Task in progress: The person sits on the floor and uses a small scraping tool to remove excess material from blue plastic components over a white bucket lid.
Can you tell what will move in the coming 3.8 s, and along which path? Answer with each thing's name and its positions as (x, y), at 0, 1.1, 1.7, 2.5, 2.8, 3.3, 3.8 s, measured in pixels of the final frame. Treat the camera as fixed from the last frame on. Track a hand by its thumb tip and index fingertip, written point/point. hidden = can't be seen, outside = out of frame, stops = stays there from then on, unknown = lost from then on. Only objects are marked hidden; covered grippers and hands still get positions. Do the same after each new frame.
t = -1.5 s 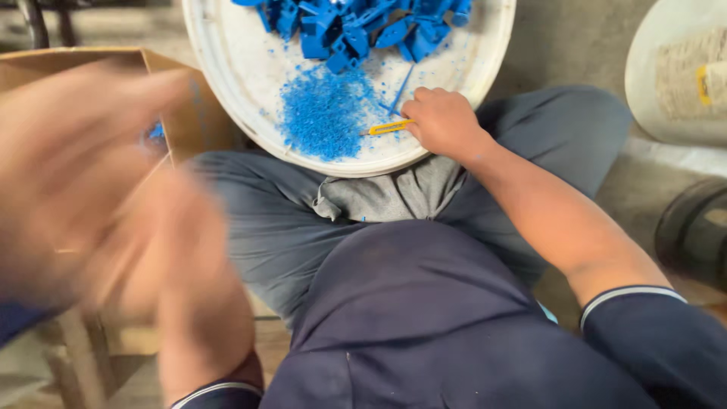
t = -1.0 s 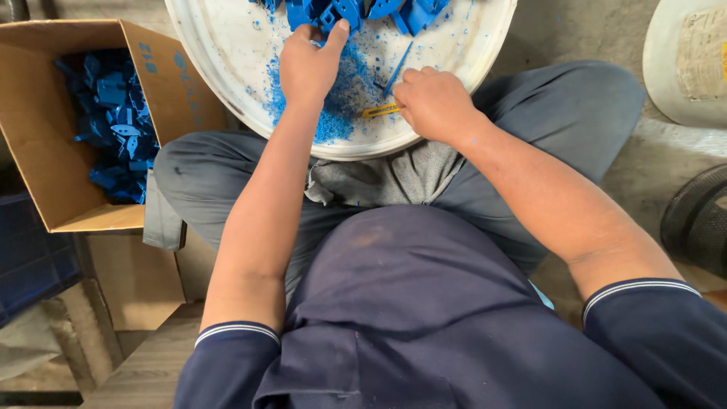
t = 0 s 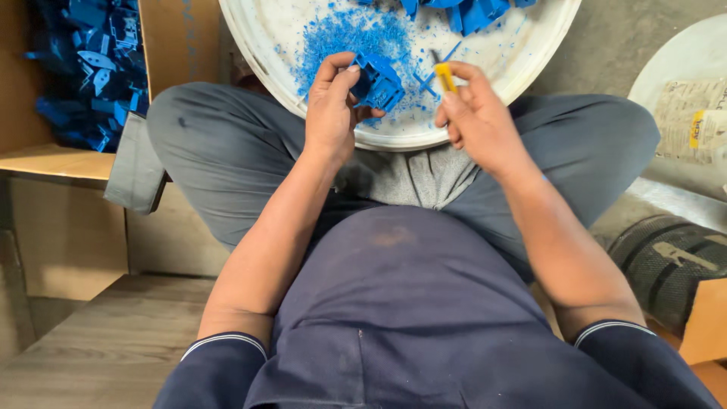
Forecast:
yellow utility knife: (445, 77) (449, 74) (430, 93) (437, 73) (429, 82) (410, 95) (415, 98)
blue plastic component: (376, 83) (376, 55) (364, 78) (379, 67) (392, 82) (385, 108) (389, 110)
left hand: (352, 71)/(357, 60) (351, 59)/(344, 48) (324, 78)/(318, 53) (355, 54)/(366, 40) (375, 25)/(389, 23) (379, 56)/(384, 45) (388, 63)/(390, 47)
right hand: (449, 100)/(445, 72) (453, 87)/(447, 61) (430, 104)/(422, 75) (448, 85)/(435, 71) (429, 89)/(429, 78) (374, 144)/(405, 90) (380, 146)/(413, 97)

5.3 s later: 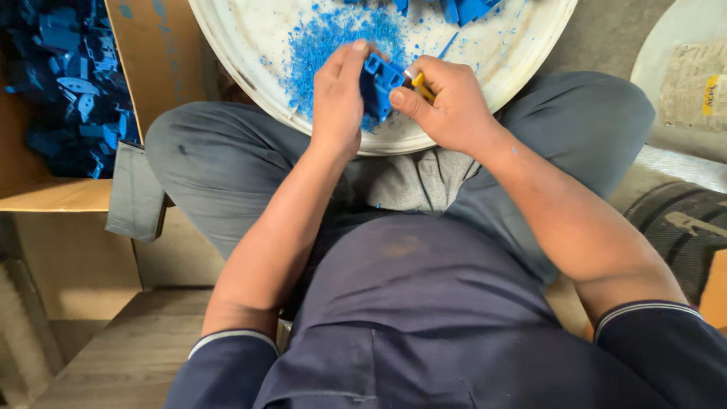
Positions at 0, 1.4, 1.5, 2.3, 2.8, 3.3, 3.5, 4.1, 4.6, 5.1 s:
blue plastic component: (381, 82) (387, 95) (387, 96) (387, 97) (384, 98) (385, 97) (383, 95) (378, 91) stops
left hand: (360, 41)/(378, 52) (369, 58)/(387, 71) (370, 58)/(384, 71) (372, 57)/(384, 71) (371, 58)/(382, 71) (373, 59)/(387, 75) (375, 58)/(381, 79) (353, 50)/(369, 78) (363, 51)/(362, 84) (357, 47)/(361, 81)
right hand: (389, 98)/(411, 91) (378, 129)/(421, 86) (378, 128)/(421, 87) (375, 124)/(420, 86) (375, 123)/(419, 87) (374, 124)/(414, 86) (373, 121)/(413, 90) (382, 113)/(418, 91) (381, 108)/(421, 87) (378, 107)/(417, 98)

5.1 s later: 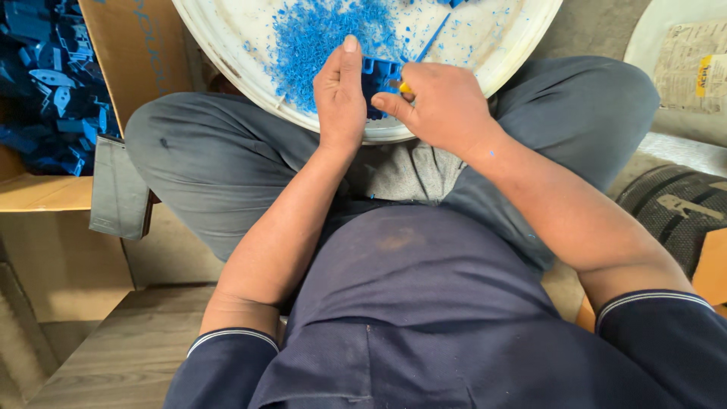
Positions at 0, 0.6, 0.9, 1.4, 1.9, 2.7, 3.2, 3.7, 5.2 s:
yellow utility knife: (406, 87) (412, 78) (414, 81) (414, 85) (416, 74) (407, 78) (407, 83) stops
left hand: (353, 43)/(358, 78) (370, 78)/(367, 65) (371, 81)/(369, 66) (374, 79)/(368, 65) (363, 56)/(369, 59) (370, 49)/(372, 72) (375, 53)/(378, 73) (376, 51)/(377, 74) (369, 46)/(372, 69)
right hand: (376, 105)/(415, 95) (378, 103)/(413, 86) (380, 101)/(420, 94) (379, 98)/(418, 95) (381, 102)/(418, 80) (374, 136)/(409, 82) (374, 135)/(410, 85) (374, 131)/(409, 84) (372, 131)/(404, 87)

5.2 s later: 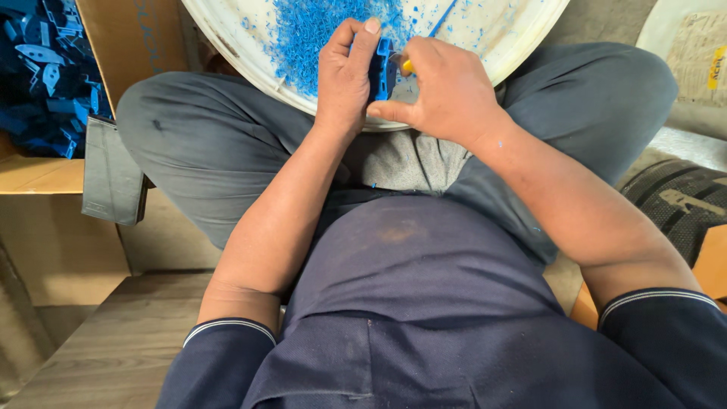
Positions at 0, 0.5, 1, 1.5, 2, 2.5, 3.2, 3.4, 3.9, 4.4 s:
yellow utility knife: (408, 66) (405, 72) (408, 63) (405, 80) (405, 74) (405, 81) (419, 70) (422, 61) (419, 69) (422, 60)
blue plastic component: (383, 69) (383, 72) (383, 69) (381, 67) (381, 69) (380, 68) (370, 49) (376, 51) (379, 49) (377, 41)
left hand: (372, 25)/(374, 51) (376, 25)/(376, 53) (374, 24)/(376, 49) (372, 23)/(374, 50) (373, 24)/(375, 50) (367, 20)/(369, 48) (337, 19)/(347, 20) (341, 25)/(351, 21) (346, 25)/(353, 21) (350, 22)/(351, 7)
right hand: (373, 117)/(408, 70) (373, 119)/(405, 73) (374, 114)/(408, 68) (372, 116)/(409, 80) (371, 115)/(409, 74) (371, 113)/(412, 84) (381, 94)/(420, 79) (382, 89)/(415, 65) (385, 80)/(419, 79) (384, 88)/(416, 65)

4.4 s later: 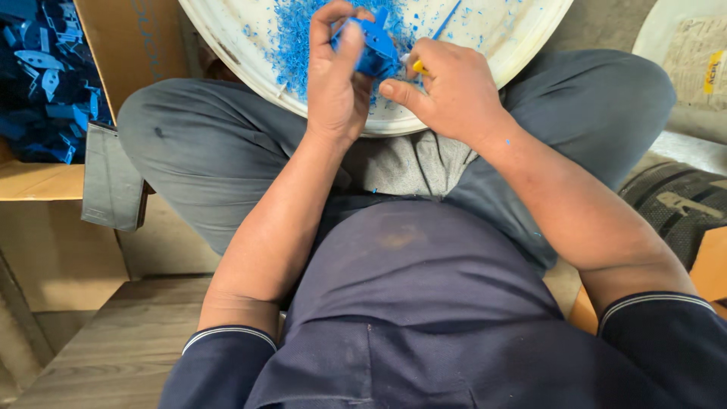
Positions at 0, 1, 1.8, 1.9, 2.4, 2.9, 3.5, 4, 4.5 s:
yellow utility knife: (418, 66) (412, 64) (410, 63) (415, 62) (407, 82) (409, 81) (414, 72) (420, 65) (402, 78)
blue plastic component: (374, 48) (373, 59) (375, 66) (374, 69) (379, 79) (378, 76) (376, 64) (382, 81) (382, 93)
left hand: (347, 29)/(348, 15) (364, 32)/(364, 32) (371, 30)/(370, 41) (369, 29)/(370, 42) (387, 39)/(376, 58) (381, 36)/(377, 49) (371, 35)/(367, 24) (372, 40)/(380, 35) (380, 38)/(380, 37)
right hand: (381, 93)/(413, 71) (379, 98)/(420, 69) (379, 106)/(409, 67) (379, 109)/(411, 66) (381, 118)/(413, 84) (377, 120)/(416, 86) (384, 96)/(409, 79) (389, 92)/(403, 65) (371, 132)/(405, 85)

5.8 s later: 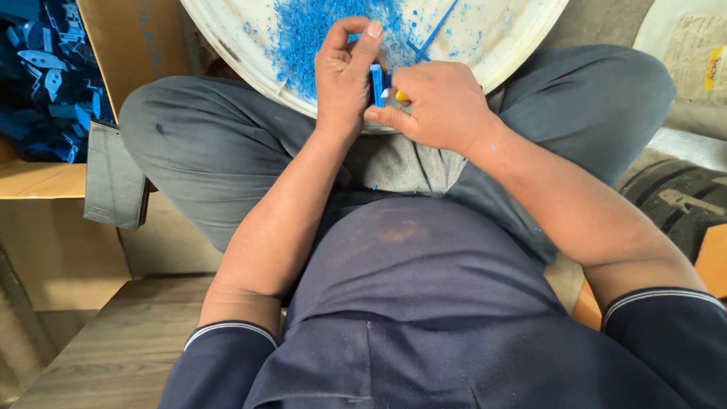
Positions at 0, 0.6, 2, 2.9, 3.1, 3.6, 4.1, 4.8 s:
yellow utility knife: (401, 95) (401, 86) (401, 105) (406, 90) (403, 104) (416, 74) (428, 56) (410, 69)
left hand: (376, 31)/(377, 32) (382, 34)/(380, 37) (376, 29)/(375, 32) (382, 33)/(374, 36) (379, 32)/(372, 34) (370, 31)/(378, 40) (370, 31)/(376, 66) (371, 31)/(371, 68)
right hand: (371, 122)/(406, 98) (369, 125)/(403, 87) (366, 118)/(410, 107) (371, 124)/(413, 101) (373, 123)/(408, 110) (384, 97)/(408, 82) (393, 83)/(415, 60) (373, 119)/(412, 71)

